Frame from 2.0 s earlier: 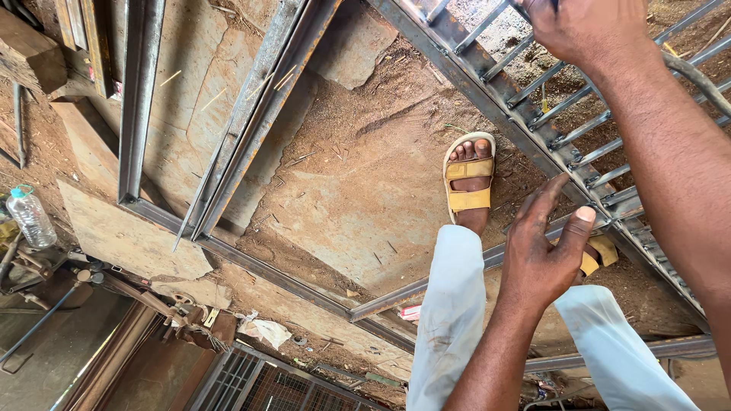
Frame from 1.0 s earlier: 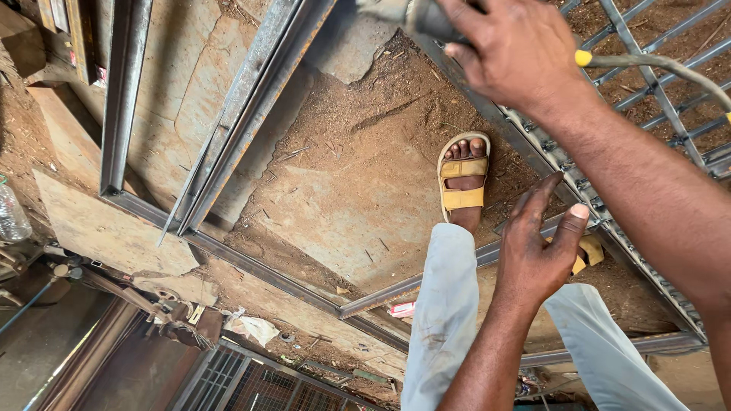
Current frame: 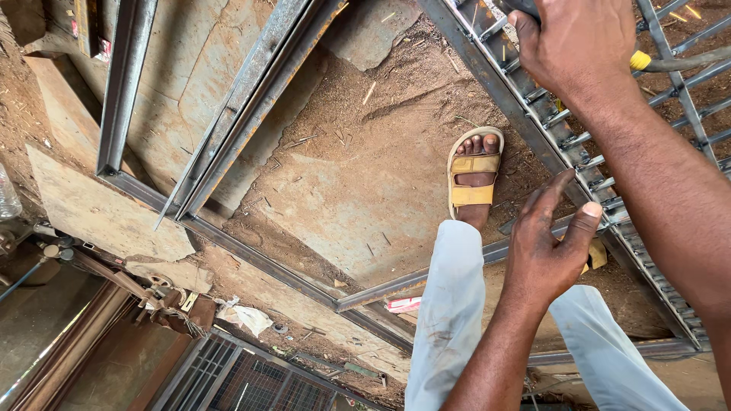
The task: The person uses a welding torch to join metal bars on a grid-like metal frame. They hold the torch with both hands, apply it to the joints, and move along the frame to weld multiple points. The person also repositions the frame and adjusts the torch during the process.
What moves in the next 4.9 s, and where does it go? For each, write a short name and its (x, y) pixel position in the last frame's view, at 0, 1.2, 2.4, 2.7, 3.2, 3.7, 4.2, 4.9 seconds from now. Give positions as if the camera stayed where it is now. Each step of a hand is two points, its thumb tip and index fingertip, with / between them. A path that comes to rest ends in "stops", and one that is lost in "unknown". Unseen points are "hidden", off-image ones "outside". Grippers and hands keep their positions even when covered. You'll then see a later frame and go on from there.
welding torch (electrode holder) with cable: (521, 7) (523, 8) outside outside outside outside outside outside
left hand: (599, 208)/(568, 172) (595, 209)/(564, 172) (592, 199)/(565, 163) (580, 198)/(554, 163) (576, 196)/(550, 158) (576, 194)/(549, 157) stops
right hand: (524, 23)/(538, 1) (525, 24)/(546, 2) outside outside outside outside outside outside

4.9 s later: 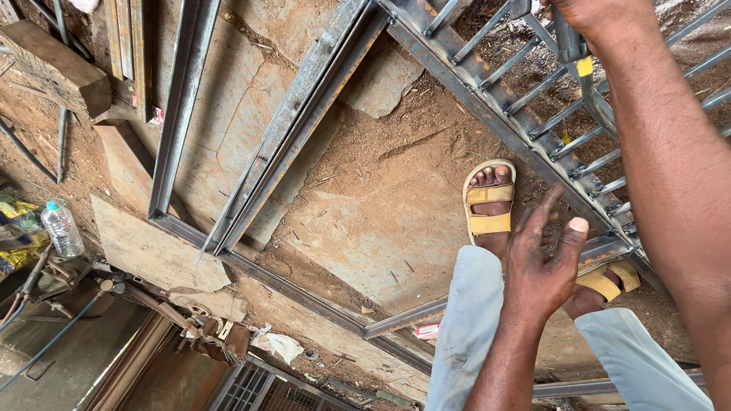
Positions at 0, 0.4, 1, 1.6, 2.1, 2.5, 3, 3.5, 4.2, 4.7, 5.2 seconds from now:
welding torch (electrode holder) with cable: (567, 25) (567, 22) (566, 23) (547, 33) (517, 31) (505, 27) (505, 27) (494, 35) (464, 48) (466, 51) (474, 59)
left hand: (584, 223)/(558, 188) (584, 223)/(558, 187) (581, 222)/(555, 186) (582, 223)/(556, 188) (571, 218)/(545, 186) (562, 217)/(537, 183) (565, 218)/(538, 185) (561, 216)/(536, 186) (542, 214)/(520, 186) stops
right hand: outside/(555, 2) (542, 20)/(538, 25) (537, 25)/(536, 28) outside outside outside outside outside (447, 3)/outside (453, 2)/(481, 3) (459, 7)/outside

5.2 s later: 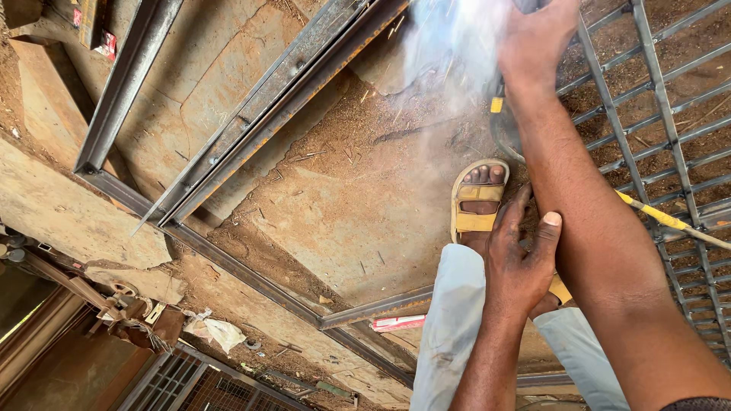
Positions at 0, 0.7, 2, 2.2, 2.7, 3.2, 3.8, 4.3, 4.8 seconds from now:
welding torch (electrode holder) with cable: (496, 51) (593, 118) (480, 328) (566, 285) (451, 103) (420, 6) outside outside outside
left hand: (557, 215)/(526, 186) (527, 225)/(499, 196) (397, 391)/(366, 308) (459, 370)/(427, 291) (359, 185)/(363, 151) (310, 58)/outside (347, 113)/(343, 40) (343, 115)/(339, 51) (338, 114)/(338, 52)
right hand: outside (622, 112)/(607, 81) (405, 395)/(430, 309) (475, 374)/(518, 286) (393, 134)/(430, 120) (373, 6)/(411, 37) outside outside outside

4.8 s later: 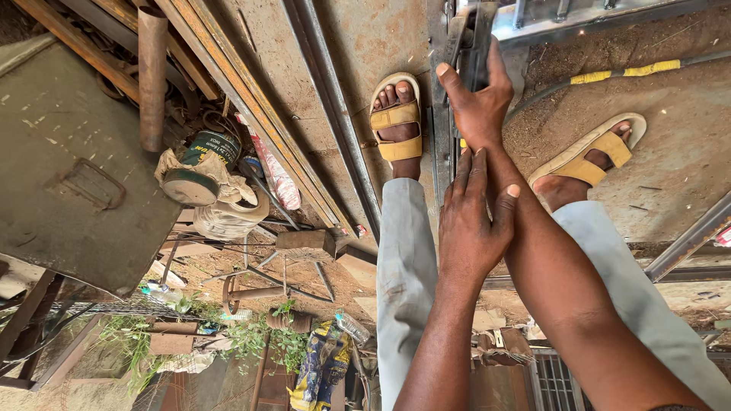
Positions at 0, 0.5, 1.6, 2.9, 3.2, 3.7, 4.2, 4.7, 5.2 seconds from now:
welding torch (electrode holder) with cable: (473, 53) (472, 47) (475, 44) (585, 111) (530, 100) (530, 101) (546, 111) (520, 66) (480, 56)
left hand: (514, 188)/(476, 151) (514, 187)/(475, 150) (510, 189)/(473, 151) (499, 195)/(467, 159) (503, 198)/(471, 160) (503, 202)/(472, 165) (503, 199)/(471, 163) (502, 197)/(470, 161) (498, 196)/(467, 162)
right hand: (440, 67)/(478, 34) (439, 65)/(471, 38) (450, 61)/(474, 36) (547, 132)/(579, 126) (507, 132)/(535, 124) (508, 132)/(535, 126) (521, 124)/(536, 122) (511, 88)/(538, 44) (454, 65)/(512, 26)

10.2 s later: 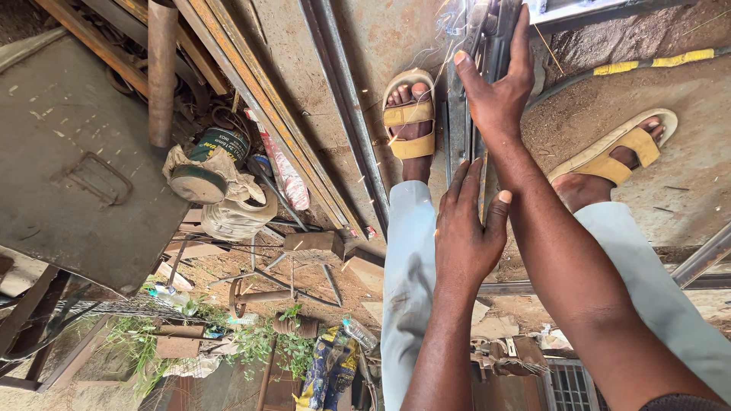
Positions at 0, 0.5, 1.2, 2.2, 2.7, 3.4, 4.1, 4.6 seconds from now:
welding torch (electrode holder) with cable: (492, 41) (492, 39) (490, 40) (506, 26) (719, 19) outside outside outside
left hand: (508, 194)/(474, 160) (504, 195)/(471, 160) (503, 196)/(470, 164) (499, 192)/(466, 161) (497, 188)/(464, 159) (496, 221)/(476, 196) (505, 350)/(473, 313) outside
right hand: (460, 61)/(527, 13) (458, 60)/(525, 12) (457, 62)/(523, 13) (478, 51)/outside (667, 60)/outside outside outside/(729, 389) outside

